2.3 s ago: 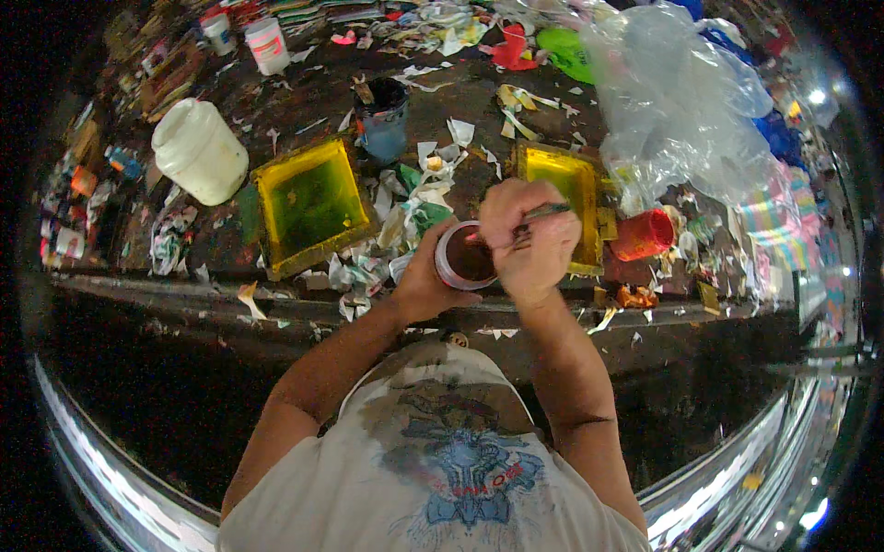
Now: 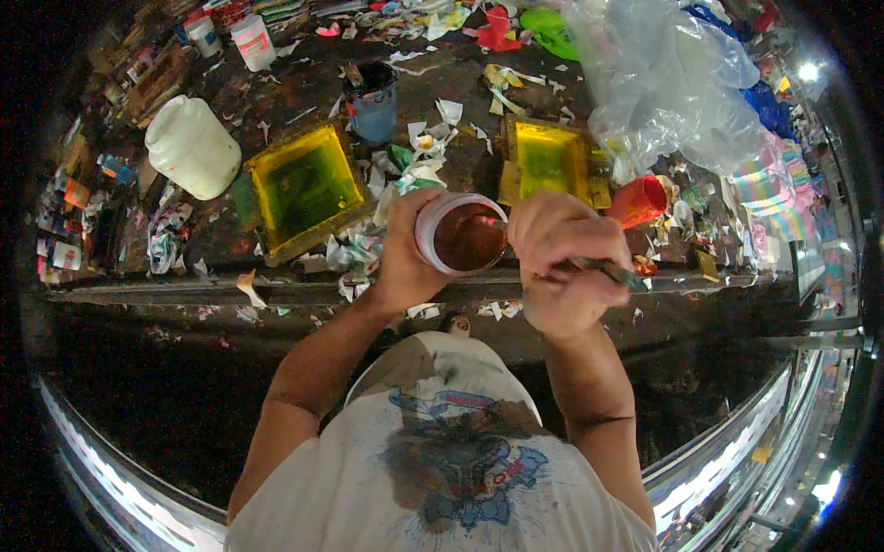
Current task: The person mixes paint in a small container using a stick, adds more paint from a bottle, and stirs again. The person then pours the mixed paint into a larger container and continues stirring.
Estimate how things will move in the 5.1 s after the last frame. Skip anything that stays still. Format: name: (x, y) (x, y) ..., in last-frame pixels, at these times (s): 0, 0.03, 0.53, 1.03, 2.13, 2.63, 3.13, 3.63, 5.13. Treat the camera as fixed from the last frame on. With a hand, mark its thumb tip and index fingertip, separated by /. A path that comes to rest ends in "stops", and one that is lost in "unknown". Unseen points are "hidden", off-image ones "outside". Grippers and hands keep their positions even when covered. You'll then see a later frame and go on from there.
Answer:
small plastic jar of brown paint: (461, 235) (460, 235) (454, 220) (435, 195) (312, 59) (336, 55) (346, 56) (348, 54) (339, 52)
long wooden stirring stick: (577, 262) (577, 261) (586, 205) (504, 149) outside outside (425, 16) (435, 16) (488, 18)
left hand: (474, 265)/(437, 195) (473, 265)/(435, 196) (467, 252)/(426, 187) (443, 230)/(402, 163) (307, 91)/(295, 35) (324, 77)/(329, 24) (326, 67)/(342, 22) (325, 59)/(346, 18) (325, 76)/(326, 23)
right hand: (654, 309)/(568, 266) (653, 297)/(569, 259) (776, 210)/(746, 218) (551, 134)/(523, 132) outside outside (481, 7)/(466, 3) (487, 11)/(475, 8) (630, 11)/(600, 1)

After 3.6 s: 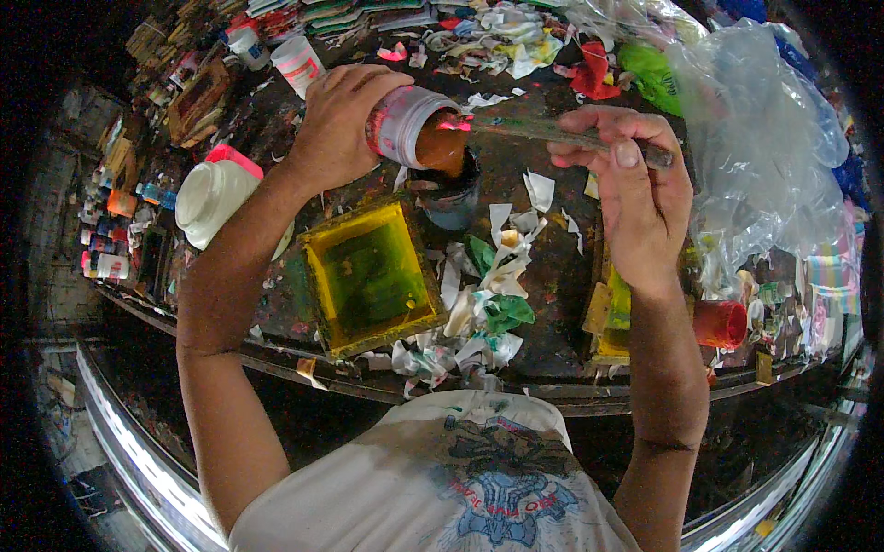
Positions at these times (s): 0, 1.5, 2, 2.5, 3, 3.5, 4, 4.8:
small plastic jar of brown paint: (416, 130) (405, 121) (400, 132) (411, 116) (392, 116) (369, 116) (456, 350) (543, 379)
long wooden stirring stick: (547, 131) (633, 172) (637, 156) (610, 175) (623, 156) (419, 40) (592, 443) (605, 445)
left hand: (387, 130)/(410, 78) (388, 149)/(384, 80) (384, 151)/(376, 87) (396, 142)/(382, 78) (393, 152)/(363, 90) (380, 153)/(335, 85) (473, 392)/(444, 291) (540, 398)/(545, 345)
right hand: (629, 145)/(608, 126) (824, 278)/(793, 210) (798, 226)/(765, 185) (787, 250)/(746, 205) (819, 243)/(780, 194) outside (578, 465)/(589, 407) (599, 436)/(594, 435)

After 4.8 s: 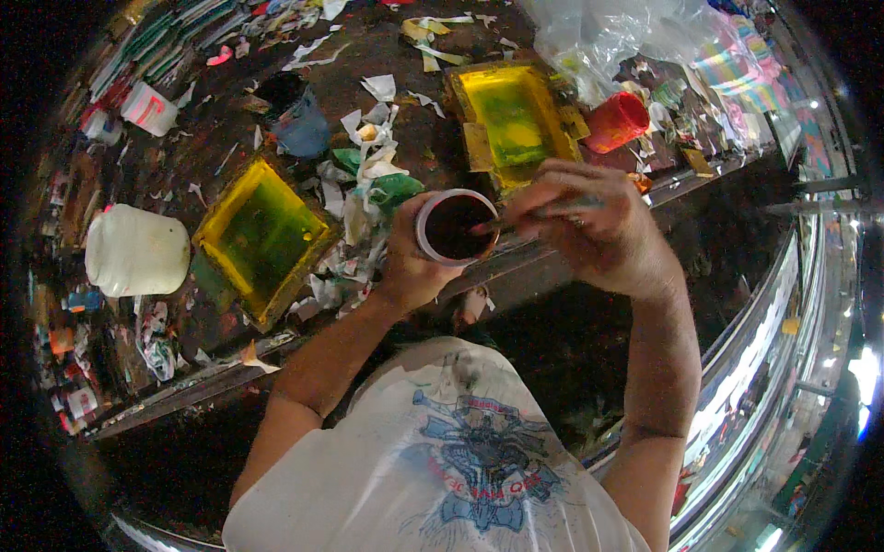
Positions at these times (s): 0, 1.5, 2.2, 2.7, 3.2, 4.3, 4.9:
small plastic jar of brown paint: (457, 228) (429, 175) stops
long wooden stirring stick: (532, 214) (454, 83) stops
large white plastic jar: (137, 251) (137, 251) (146, 239) (125, 293) (331, 330) (541, 262) (549, 249)
left hand: (472, 257)/(441, 196) (251, 313)/(184, 313) (162, 295)/(143, 227) (143, 343)/(140, 274) (256, 417)/(276, 312) (511, 379)/(533, 259) (528, 366)/(543, 248)
right hand: (529, 224)/(517, 218) (343, 308)/(325, 301) (176, 269)/(166, 197) (174, 323)/(143, 225) (423, 380)/(430, 264) (620, 325)/(639, 226) (636, 289)/(643, 203)

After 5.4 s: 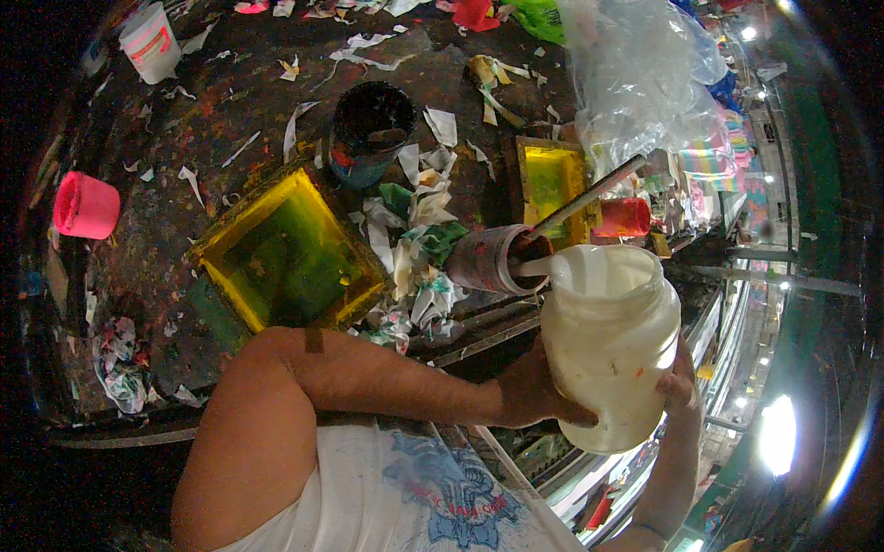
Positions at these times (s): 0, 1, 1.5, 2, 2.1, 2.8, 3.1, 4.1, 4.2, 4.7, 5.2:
small plastic jar of brown paint: (497, 259) (497, 259) (497, 259) (497, 259) (497, 259) (497, 259) (497, 259) (473, 227) (504, 246) (640, 350) (663, 401)
long wooden stirring stick: (584, 199) (584, 199) (584, 199) (584, 199) (584, 199) (584, 199) (584, 199) (547, 152) (591, 177) (676, 357) (731, 425)
large white plastic jar: (609, 345) (609, 350) (581, 397) (179, 377) (123, 339) (110, 273) (110, 273) (110, 273) hidden hidden hidden
left hand: (586, 429)/(584, 328) (558, 446)/(579, 324) (502, 444)/(565, 362) (218, 490)/(105, 361) (166, 457)/(76, 337) (130, 379)/(83, 379) (302, 432)/(256, 397) (471, 231)/(459, 184) (493, 257)/(489, 210) (618, 367)/(641, 337) (648, 406)/(668, 397)
right hand: (661, 385)/(651, 310) (631, 415)/(638, 333) (543, 406)/(565, 297) (289, 413)/(238, 256) (215, 386)/(167, 234) (246, 363)/(208, 321) (333, 393)/(322, 371) (575, 449)/(585, 442) (585, 436)/(597, 428) (692, 397)/(711, 392) (698, 447)/(697, 429)

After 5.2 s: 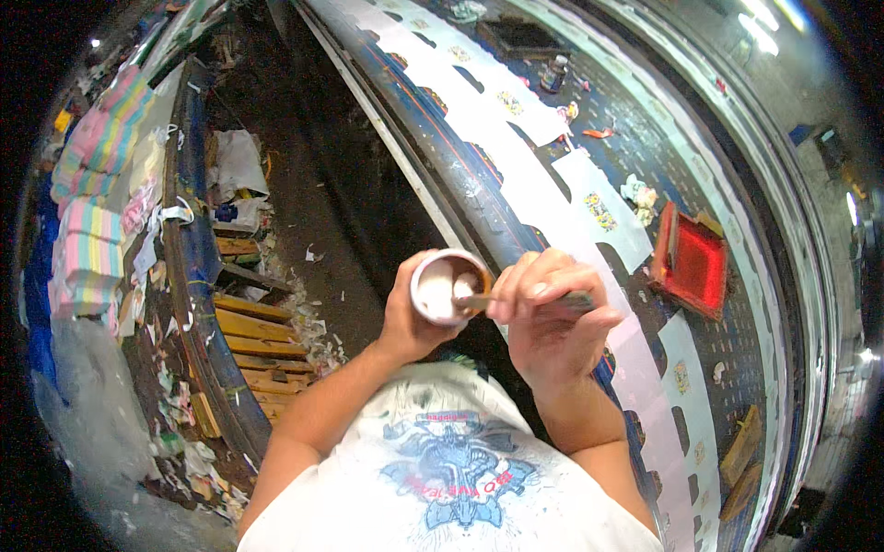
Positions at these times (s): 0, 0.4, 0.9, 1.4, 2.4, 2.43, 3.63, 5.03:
small plastic jar of brown paint: (450, 287) (475, 184) (467, 159) (466, 166) (461, 170) (462, 169) stops
long wooden stirring stick: (511, 299) outside outside (405, 11) (410, 12) (414, 13) (407, 11) (423, 16)
left hand: (470, 319)/(440, 254) (480, 224)/(477, 155) (452, 195)/(484, 149) (452, 202)/(486, 158) stops
right hand: (626, 321)/(534, 293) (584, 134)/(520, 138) (495, 76)/(472, 109) (474, 81)/(460, 105) (467, 68)/(452, 100) (473, 66)/(452, 102) (466, 72)/(447, 101) (468, 63)/(459, 99)

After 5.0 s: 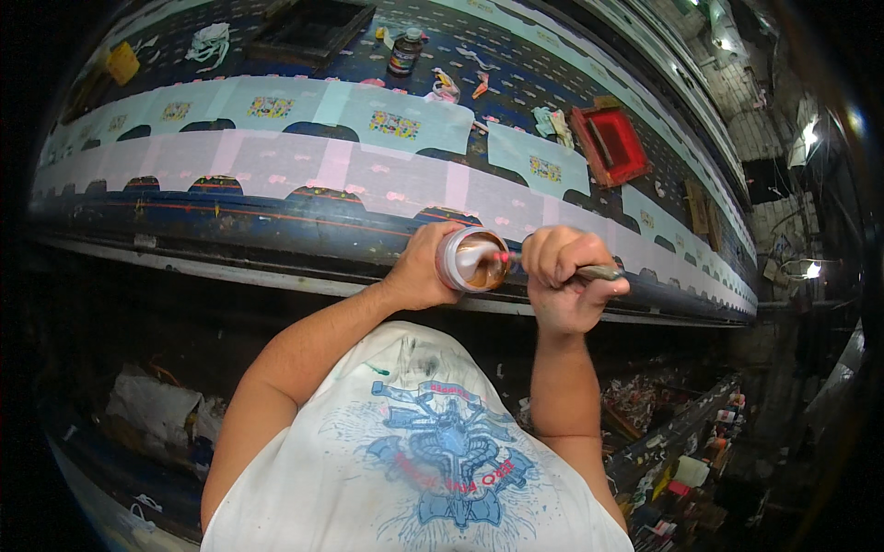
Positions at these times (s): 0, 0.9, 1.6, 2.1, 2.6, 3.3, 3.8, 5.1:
long wooden stirring stick: (566, 269) (580, 275) (572, 271) (555, 273) (554, 265) (547, 280) (567, 269) (557, 269)
right hand: (634, 290)/(558, 277) (661, 294)/(582, 282) (653, 306)/(576, 276) (622, 275)/(549, 282) (630, 288)/(551, 273) (614, 289)/(537, 291) (646, 302)/(568, 275) (644, 302)/(559, 281)

